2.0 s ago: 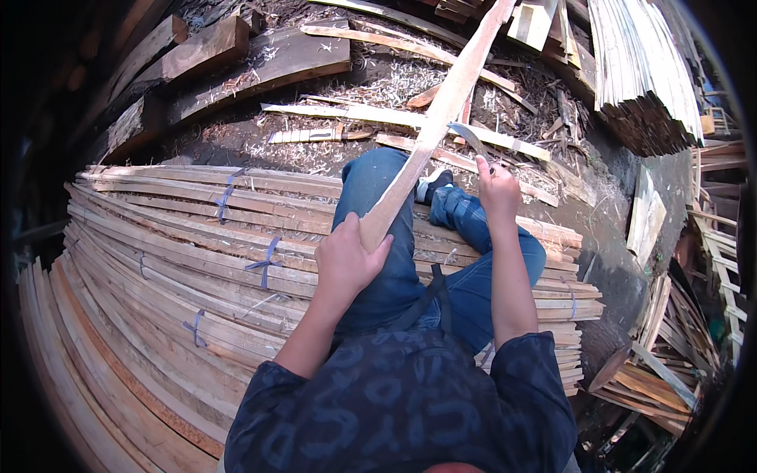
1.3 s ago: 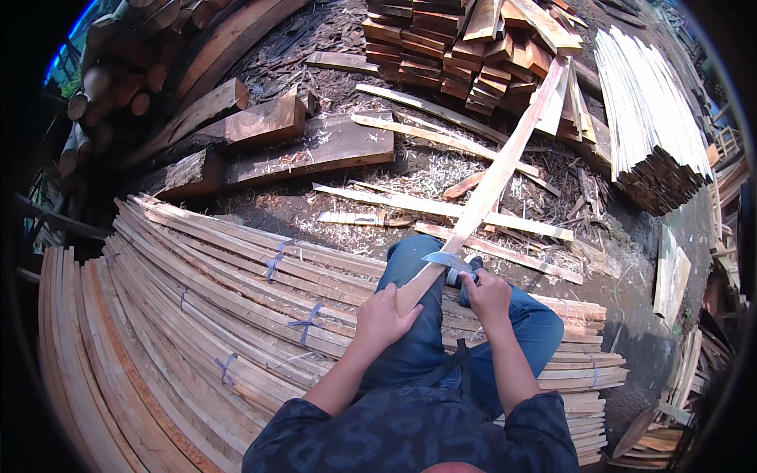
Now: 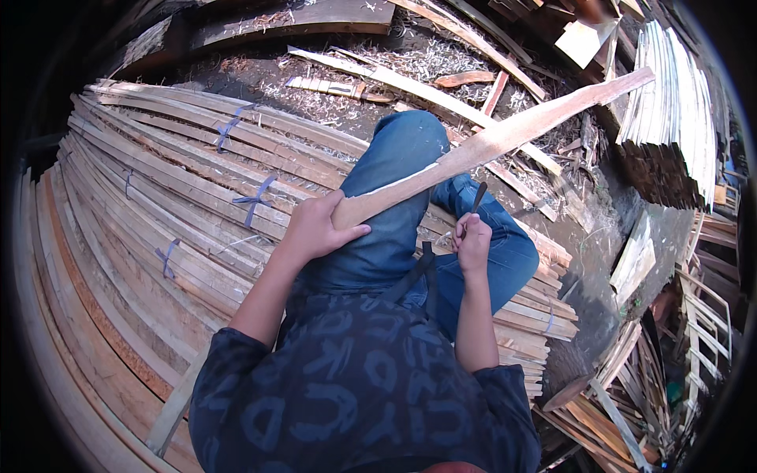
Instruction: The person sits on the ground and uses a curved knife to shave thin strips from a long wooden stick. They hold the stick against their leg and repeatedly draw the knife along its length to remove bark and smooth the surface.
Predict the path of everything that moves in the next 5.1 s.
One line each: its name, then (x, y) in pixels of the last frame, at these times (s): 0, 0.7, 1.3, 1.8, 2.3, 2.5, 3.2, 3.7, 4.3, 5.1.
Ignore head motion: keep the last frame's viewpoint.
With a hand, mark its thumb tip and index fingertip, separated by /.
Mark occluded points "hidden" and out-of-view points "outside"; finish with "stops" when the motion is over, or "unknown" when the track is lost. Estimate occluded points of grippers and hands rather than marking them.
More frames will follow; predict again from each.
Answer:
long flat wooden stick: (492, 142) (474, 140) (473, 125) (462, 133) (454, 131) (452, 131) (451, 118) (477, 95) (473, 98) (464, 89)
curved knife with wooden handle: (479, 196) (432, 210) (386, 201) (435, 172) (396, 195) (411, 182) (418, 172) (423, 164) (528, 191) (401, 181)
left hand: (367, 229)/(339, 210) (351, 215)/(350, 227) (367, 225)/(368, 240) (369, 226)/(371, 240) (372, 225)/(375, 239) (371, 224)/(373, 237) (369, 221)/(373, 236) (374, 223)/(376, 233) stops
right hand: (467, 211)/(454, 235) (426, 222)/(429, 235) (389, 215)/(415, 230) (430, 188)/(455, 207) (397, 209)/(428, 222) (409, 194)/(440, 205) (505, 188)/(505, 216) (416, 176)/(450, 183) (525, 206)/(528, 220) (416, 202)/(438, 206)

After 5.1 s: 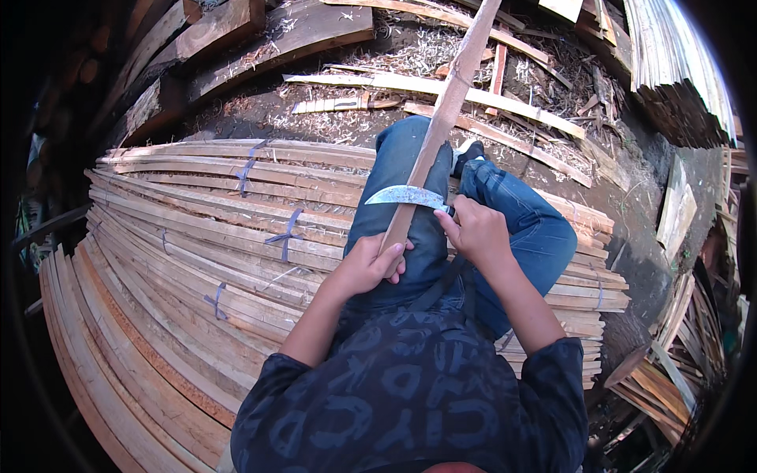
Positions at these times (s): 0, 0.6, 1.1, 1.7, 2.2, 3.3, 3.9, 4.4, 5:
long flat wooden stick: (457, 86) (463, 99) (459, 107) (451, 118) stops
curved knife with wooden handle: (416, 196) (455, 156) (474, 113) (463, 200) (423, 199) (451, 148) (436, 169) (440, 164) (486, 125)
left hand: (400, 244)/(408, 249) (405, 240)/(413, 247) (407, 241)/(414, 249) (394, 247)/(395, 246) (386, 245)/(382, 243) (393, 240)/(389, 239) stops
right hand: (435, 214)/(459, 213) (467, 172)/(494, 178) (485, 150)/(506, 159) (471, 218)/(485, 234) (441, 214)/(473, 217) (467, 165)/(496, 168) (455, 186)/(486, 189) (464, 188)/(485, 188) (511, 171)/(505, 166)

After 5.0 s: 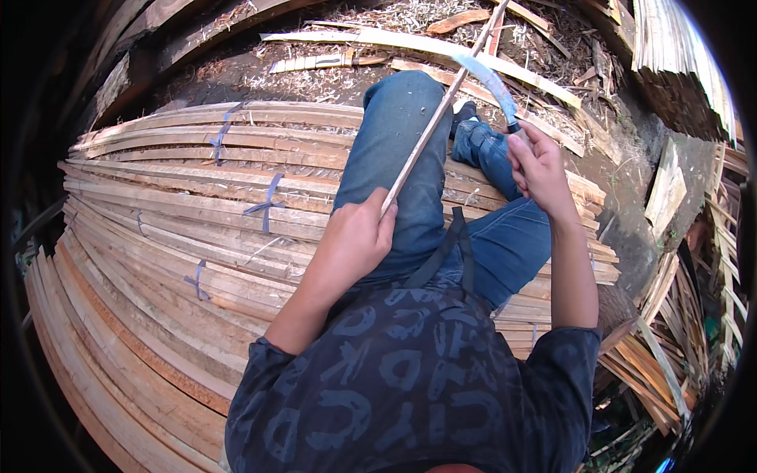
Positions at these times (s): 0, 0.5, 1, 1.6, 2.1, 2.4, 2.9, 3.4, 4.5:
curved knife with wooden handle: (493, 84) (456, 132) (525, 80) (468, 101) (568, 100) (462, 122) (579, 82) (460, 117) (467, 99)
right hand: (520, 136)/(511, 129) (487, 177)/(481, 173) (516, 134)/(513, 129) (490, 149)/(487, 140) (562, 148)/(554, 141) (491, 159)/(486, 150) (557, 124)/(556, 117) (487, 162)/(481, 153) (490, 149)/(485, 136)

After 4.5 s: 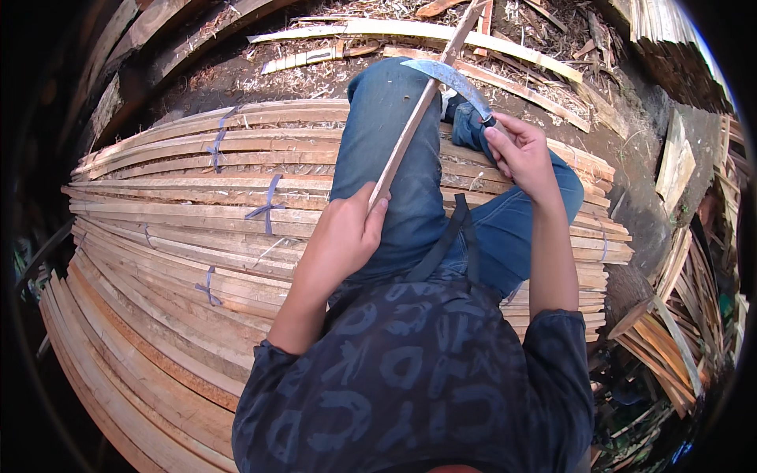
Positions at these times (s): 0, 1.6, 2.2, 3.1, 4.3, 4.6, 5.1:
curved knife with wooden handle: (459, 83) (600, 49) (473, 60) (522, 47) (427, 127) (438, 113) (443, 106)
left hand: (380, 202)/(381, 200) (381, 200)/(381, 198) (383, 197)/(381, 193) (384, 198)/(383, 194) (388, 209)/(397, 212) stops
right hand: (487, 134)/(482, 120) (569, 99)/(567, 86) (498, 105)/(507, 93) (518, 93)/(525, 85) (456, 167)/(451, 167) (463, 157)/(460, 154) (466, 154)/(463, 150)

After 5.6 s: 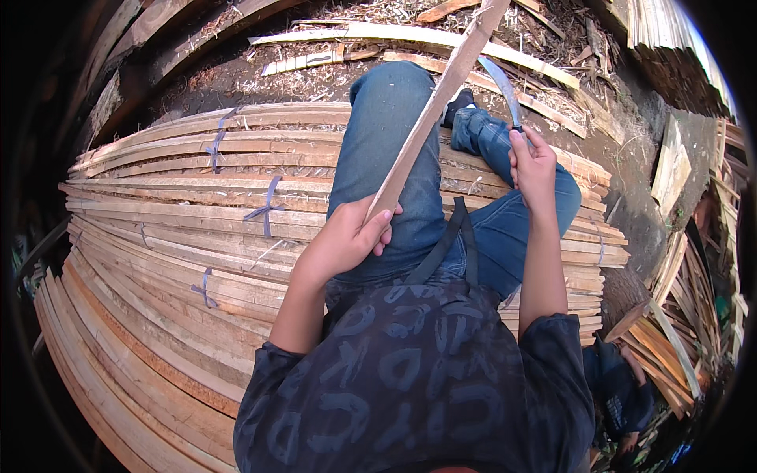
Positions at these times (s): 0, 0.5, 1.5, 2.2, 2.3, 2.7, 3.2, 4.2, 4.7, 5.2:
long flat wooden stick: (455, 73) (453, 72) (439, 63) (441, 65) (444, 61) (442, 61) (442, 63) (435, 64) (431, 51) (425, 48)
curved knife with wooden handle: (506, 90) (492, 115) (441, 91) (467, 62) (462, 71) (458, 76) (426, 106) (448, 65) (425, 71) (389, 107)
left hand: (389, 209)/(397, 214) (383, 211)/(390, 208) (377, 194)/(382, 191) (384, 194)/(391, 190) (385, 192)/(389, 190) (383, 191)/(390, 189) (385, 191)/(394, 192) (381, 188)/(387, 190) stops
right hand: (510, 132)/(505, 131) (490, 159)/(504, 161) (458, 136)/(479, 138) (480, 103)/(503, 113) (476, 111)/(497, 122) (475, 111)/(499, 119) (448, 138)/(474, 137) (471, 92)/(498, 99) (443, 107)/(467, 112) (422, 133)/(446, 125)

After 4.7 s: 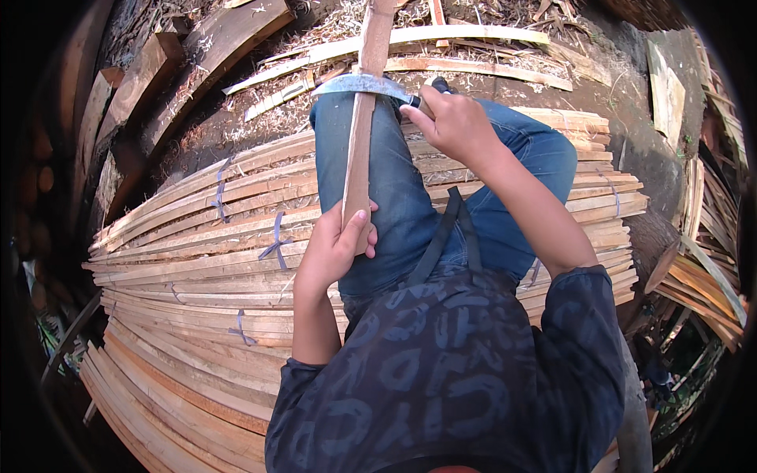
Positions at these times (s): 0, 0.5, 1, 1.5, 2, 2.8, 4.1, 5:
long flat wooden stick: (371, 65) (366, 64) (380, 62) (389, 89) (396, 92) (403, 86) (387, 100) (398, 88)
curved knife with wooden handle: (375, 85) (353, 129) (481, 65) (419, 128) (420, 138) (428, 110) (425, 86) (486, 59)
left hand: (362, 209)/(373, 210) (359, 210)/(369, 210) (363, 220)/(366, 217) (344, 229)/(319, 215) (366, 229)/(341, 217) (373, 222)/(346, 213) (368, 219)/(342, 211) (365, 214)/(339, 209)
right hand: (402, 113)/(429, 110) (390, 144)/(412, 129) (488, 96)/(492, 114) (437, 156)/(453, 159) (449, 156)/(478, 151) (453, 140)/(482, 140) (454, 112)/(483, 111) (495, 108)/(504, 106)

